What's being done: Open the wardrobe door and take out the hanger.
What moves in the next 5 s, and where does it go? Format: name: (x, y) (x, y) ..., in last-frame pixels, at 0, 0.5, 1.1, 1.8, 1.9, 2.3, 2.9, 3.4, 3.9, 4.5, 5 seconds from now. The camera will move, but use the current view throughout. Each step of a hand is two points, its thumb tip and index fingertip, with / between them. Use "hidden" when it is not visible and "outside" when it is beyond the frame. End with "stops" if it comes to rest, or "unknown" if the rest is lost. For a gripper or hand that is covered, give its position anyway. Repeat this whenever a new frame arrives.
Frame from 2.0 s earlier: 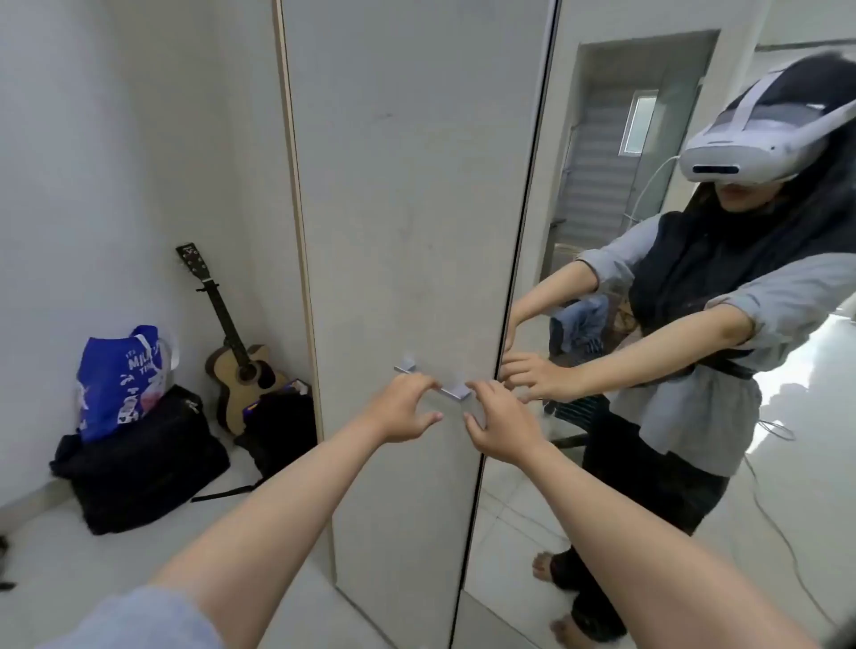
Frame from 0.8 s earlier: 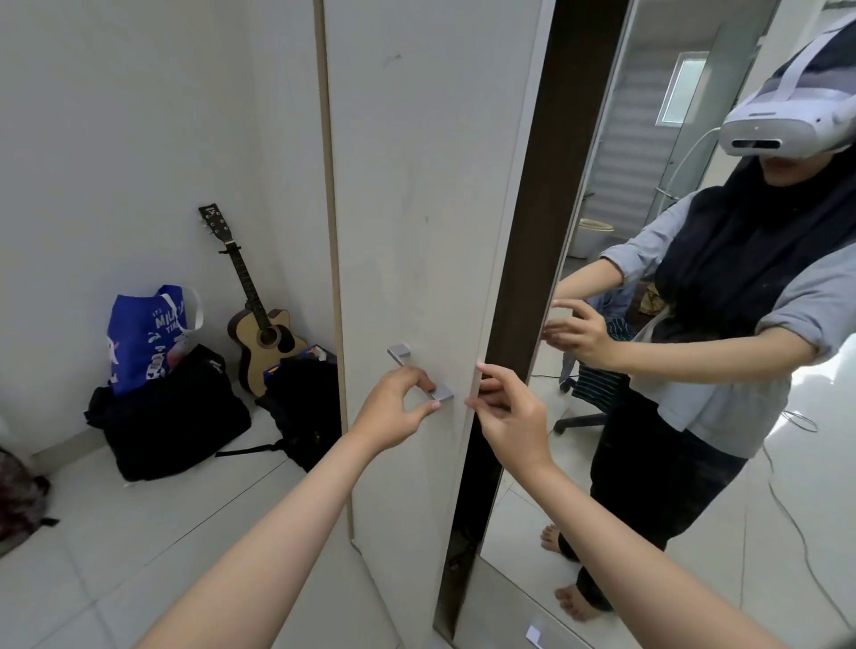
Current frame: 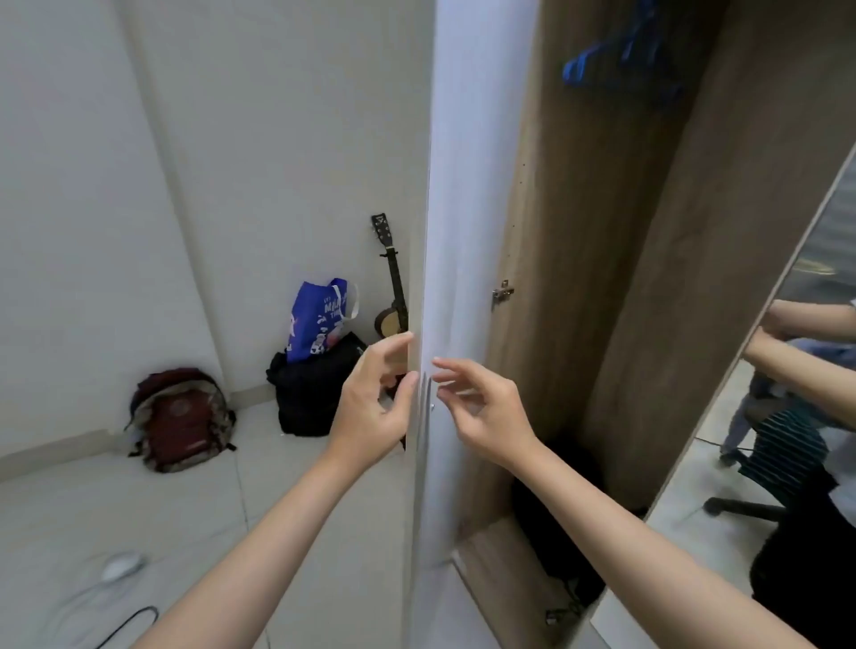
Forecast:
white wardrobe door: (461, 308) (425, 249) (399, 184) (417, 171) (416, 171) (405, 175) (384, 40) stops
blue plastic hanger: (629, 64) (629, 64) (629, 64) (629, 64) (629, 64) (629, 64) (629, 64) (621, 58) (623, 57) (627, 41) (492, 95)
left hand: (415, 375)/(417, 334) (372, 286)/(364, 231) (326, 249)/(304, 153) (290, 228)/(273, 154) (289, 229)/(271, 157) (313, 200)/(294, 159) (545, 118)/(547, 76) (567, 89)/(583, 57) (570, 77)/(580, 43) (561, 74)/(571, 34) (369, 130)/(359, 68)
right hand: (441, 391)/(433, 360) (398, 294)/(395, 243) (341, 249)/(358, 158) (326, 233)/(332, 158) (327, 233)/(332, 160) (341, 210)/(346, 174) (571, 83)/(598, 52) (595, 78)/(620, 31) (592, 88)/(619, 30) (585, 77)/(617, 14) (413, 132)/(437, 60)

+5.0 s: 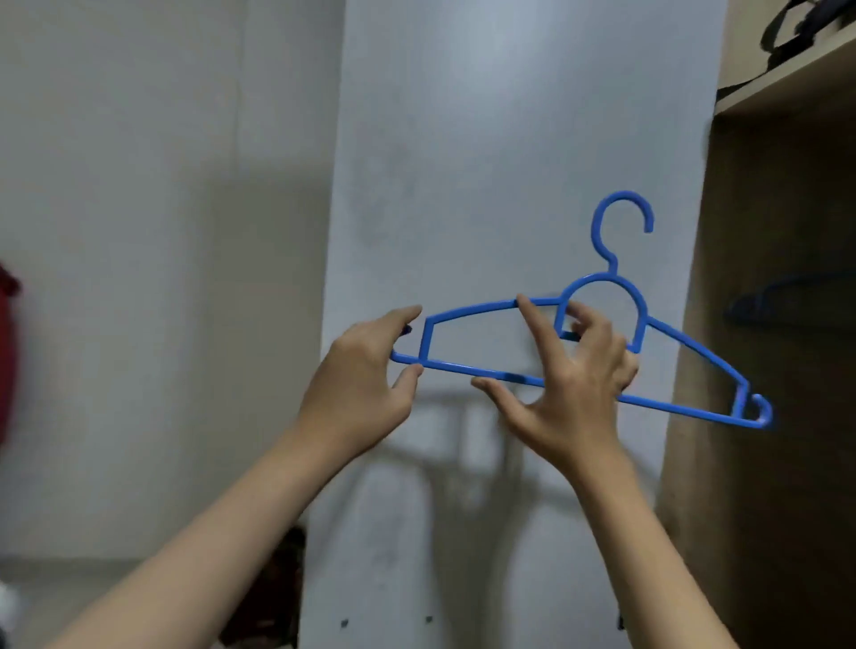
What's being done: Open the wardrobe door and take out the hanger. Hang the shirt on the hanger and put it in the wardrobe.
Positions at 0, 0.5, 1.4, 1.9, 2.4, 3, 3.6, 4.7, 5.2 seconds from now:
blue plastic hanger: (595, 341) outside hidden hidden hidden hidden hidden hidden hidden
left hand: (418, 370)/(418, 307) outside unknown
right hand: (476, 376)/(520, 299) outside unknown

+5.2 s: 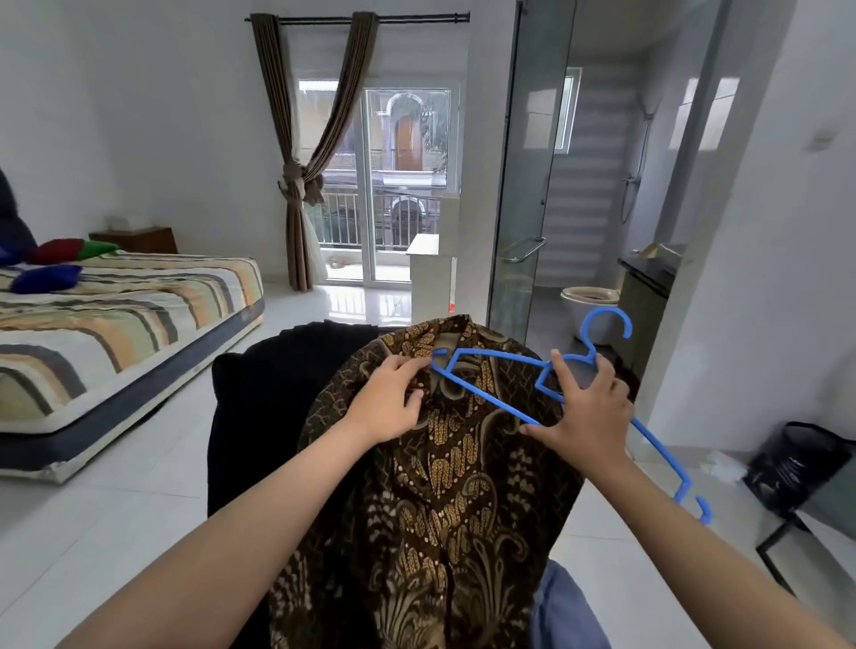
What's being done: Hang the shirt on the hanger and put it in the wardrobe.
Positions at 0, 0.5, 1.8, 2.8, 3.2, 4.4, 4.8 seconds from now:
blue plastic hanger: (568, 395) (585, 399) (625, 374) (568, 360) (529, 368) (448, 363) (443, 367)
brown batik shirt: (435, 495) (439, 496) (439, 596) (403, 590) (404, 592) (435, 612) (436, 621)
left hand: (423, 389)/(429, 356) (432, 361)/(424, 344) (484, 342)/(564, 274) (459, 315)/(493, 277) (478, 308)/(462, 309) (388, 308)/(435, 289) (390, 309)/(438, 289)
right hand: (518, 425)/(558, 351) (537, 440)/(571, 359) (525, 444)/(594, 260) (573, 519)/(598, 463) (603, 533)/(615, 472) (747, 491)/(780, 470) (785, 505)/outside

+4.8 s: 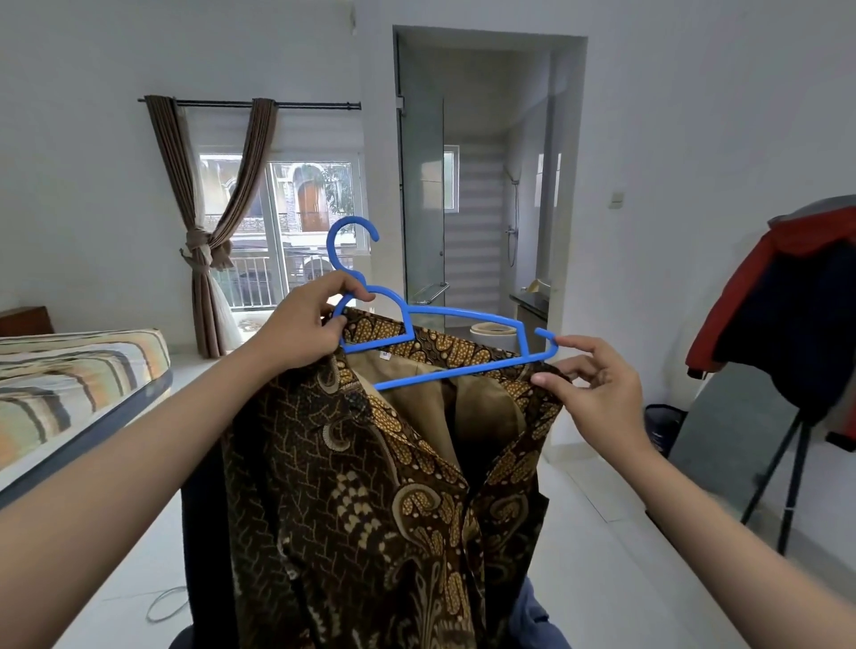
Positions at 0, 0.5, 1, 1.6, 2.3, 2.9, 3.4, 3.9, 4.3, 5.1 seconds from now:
blue plastic hanger: (374, 341) (375, 344) (369, 349) (368, 374) (394, 378) (408, 387) (421, 363) (445, 360) (546, 402) hidden
brown batik shirt: (388, 495) (390, 499) (385, 502) (370, 519) (378, 533) (408, 541) (413, 518) (434, 517) (501, 570) hidden
left hand: (341, 317)/(367, 301) (340, 322)/(370, 288) (335, 326)/(363, 296) (322, 348)/(370, 332) (356, 352)/(398, 323) (373, 357)/(390, 325) (299, 373)/(336, 345) (311, 382)/(330, 349) (396, 413)/(416, 386) unknown
right hand: (533, 377)/(551, 339) (534, 380)/(555, 333) (533, 387)/(549, 346) (531, 390)/(521, 371) (457, 418)/(450, 394) (429, 355)/(431, 343) (448, 334)/(449, 319) (473, 323)/(471, 308) (553, 372)/(562, 342) unknown

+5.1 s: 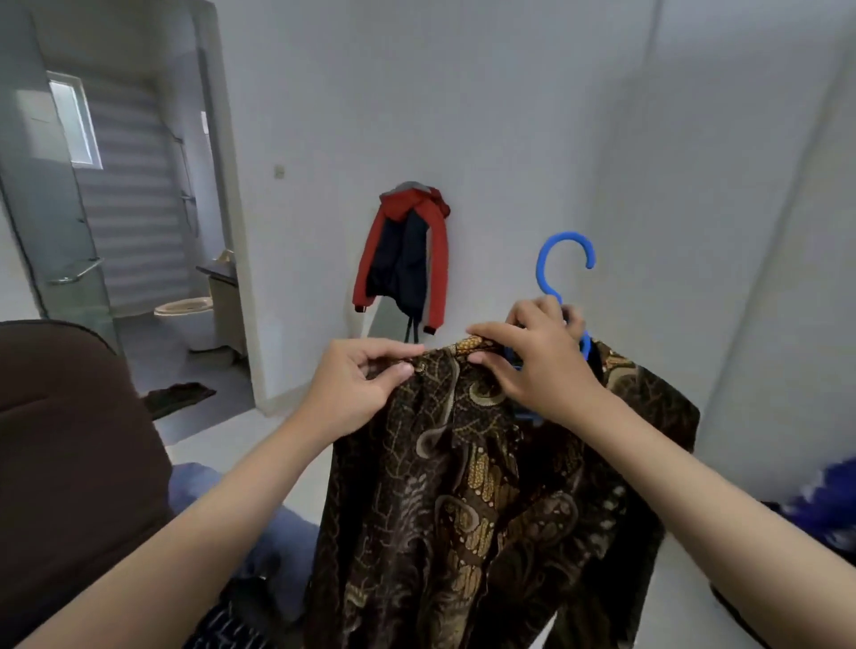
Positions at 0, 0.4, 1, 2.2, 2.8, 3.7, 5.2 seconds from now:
blue plastic hanger: (551, 359) outside outside hidden hidden hidden hidden
brown batik shirt: (495, 495) (795, 600) outside hidden hidden hidden hidden
left hand: (411, 368)/(429, 347) (594, 414)/(627, 381) (842, 505)/outside unknown
right hand: (469, 352)/(470, 332) (723, 387)/(721, 350) outside unknown

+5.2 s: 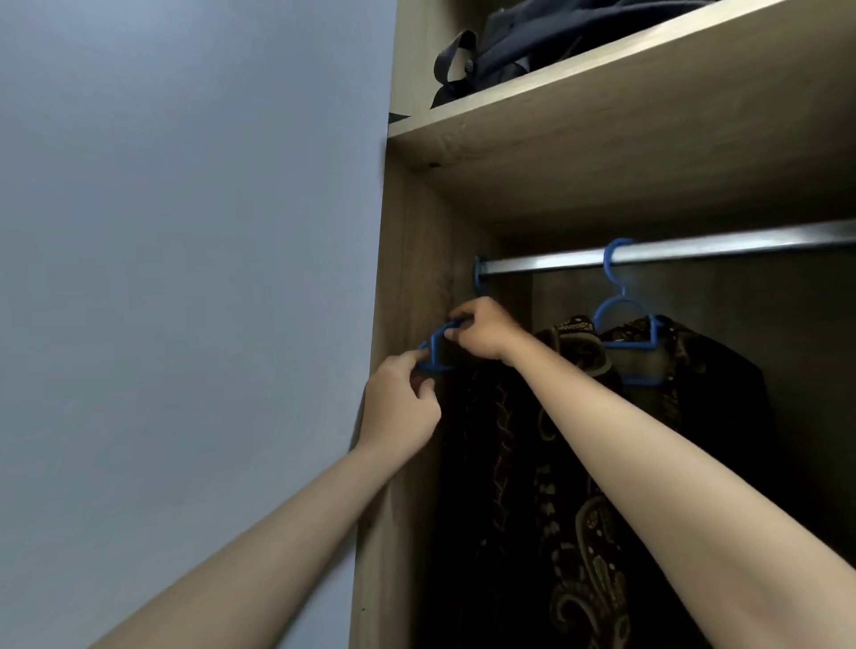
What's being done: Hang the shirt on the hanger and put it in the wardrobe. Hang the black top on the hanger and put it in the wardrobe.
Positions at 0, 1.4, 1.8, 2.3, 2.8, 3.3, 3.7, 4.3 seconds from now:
blue plastic hanger: (468, 335) (340, 342) outside hidden hidden hidden hidden hidden
left hand: (429, 376)/(426, 342) (190, 415)/(194, 373) unknown
right hand: (446, 330)/(449, 313) (280, 348)/(288, 304) outside unknown

